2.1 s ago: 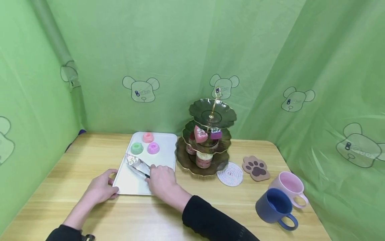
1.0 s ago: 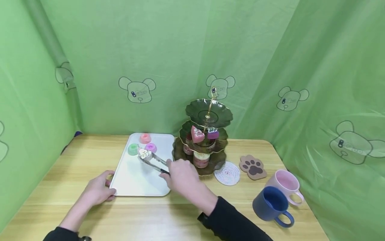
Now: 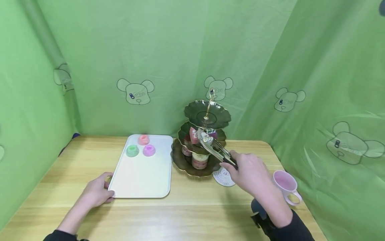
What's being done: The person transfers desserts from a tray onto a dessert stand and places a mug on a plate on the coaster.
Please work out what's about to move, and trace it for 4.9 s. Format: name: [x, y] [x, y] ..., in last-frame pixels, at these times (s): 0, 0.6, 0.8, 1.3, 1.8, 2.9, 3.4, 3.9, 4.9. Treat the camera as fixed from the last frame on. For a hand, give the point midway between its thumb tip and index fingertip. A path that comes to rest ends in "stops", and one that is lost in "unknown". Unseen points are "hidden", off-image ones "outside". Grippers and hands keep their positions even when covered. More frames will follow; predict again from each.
metal tongs with black handle: [220, 152] [226, 152] [225, 153] [222, 151] [224, 150] [170, 166] [160, 162] [156, 159] [161, 160]
right hand: [227, 165] [234, 165] [233, 165] [229, 162] [232, 163] [178, 169] [166, 167] [163, 165] [168, 166]

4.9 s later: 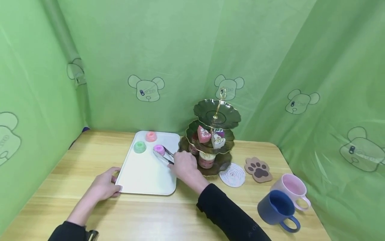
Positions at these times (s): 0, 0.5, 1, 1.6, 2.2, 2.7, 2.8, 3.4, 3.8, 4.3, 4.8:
metal tongs with black handle: [168, 157] [180, 160] [220, 147] [248, 127] [239, 117] [247, 116] [250, 118] [209, 143] [172, 154] [162, 158] [155, 159]
purple round dessert: [159, 150] [164, 148] [201, 128] [232, 114] [226, 109] stops
right hand: [175, 165] [186, 165] [227, 159] [253, 138] [244, 121] [251, 122] [254, 125] [216, 153] [181, 162] [171, 166] [162, 164]

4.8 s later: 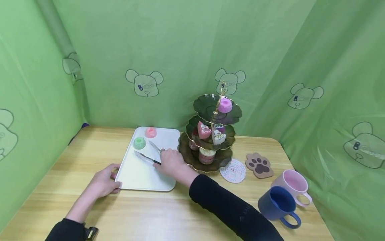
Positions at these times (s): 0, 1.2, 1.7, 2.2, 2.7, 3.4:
metal tongs with black handle: [154, 156] [152, 152] [169, 143] [213, 129] [238, 125] [236, 121]
green round dessert: [140, 143] [143, 146] [153, 134] [194, 115] [221, 113] [221, 114]
right hand: [161, 161] [161, 158] [176, 151] [219, 139] [245, 129] [247, 125]

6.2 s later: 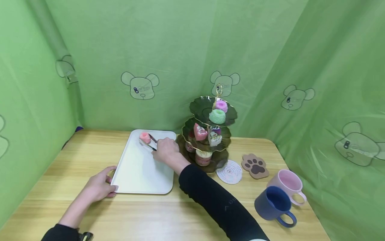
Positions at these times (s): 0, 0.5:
right hand: [159, 151] [165, 147]

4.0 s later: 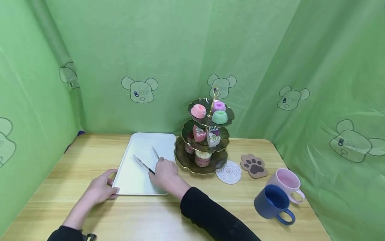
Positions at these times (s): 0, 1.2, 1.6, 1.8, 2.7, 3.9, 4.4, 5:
round white woven coaster: [229, 172] [229, 172] [229, 172] [227, 171] [216, 189] [189, 203] [190, 199] [193, 200]
left hand: [120, 180] [118, 177] [132, 176] [149, 177] [185, 174] [185, 189] [188, 202] [188, 203]
right hand: [158, 167] [189, 169] [232, 167] [232, 165] [222, 182] [198, 195] [199, 192] [209, 193]

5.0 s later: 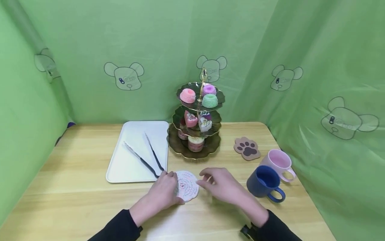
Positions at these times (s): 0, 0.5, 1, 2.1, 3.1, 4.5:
dark blue mug: [263, 181] [263, 181] [263, 183] [187, 180] [184, 178] [184, 178]
brown paw-shaped coaster: [247, 148] [247, 148] [247, 148] [247, 148] [247, 148] [232, 157]
left hand: [182, 189] [151, 177] [132, 186] [136, 186] [138, 185] [135, 173]
right hand: [201, 179] [279, 179] [278, 196] [206, 186] [207, 170] [239, 149]

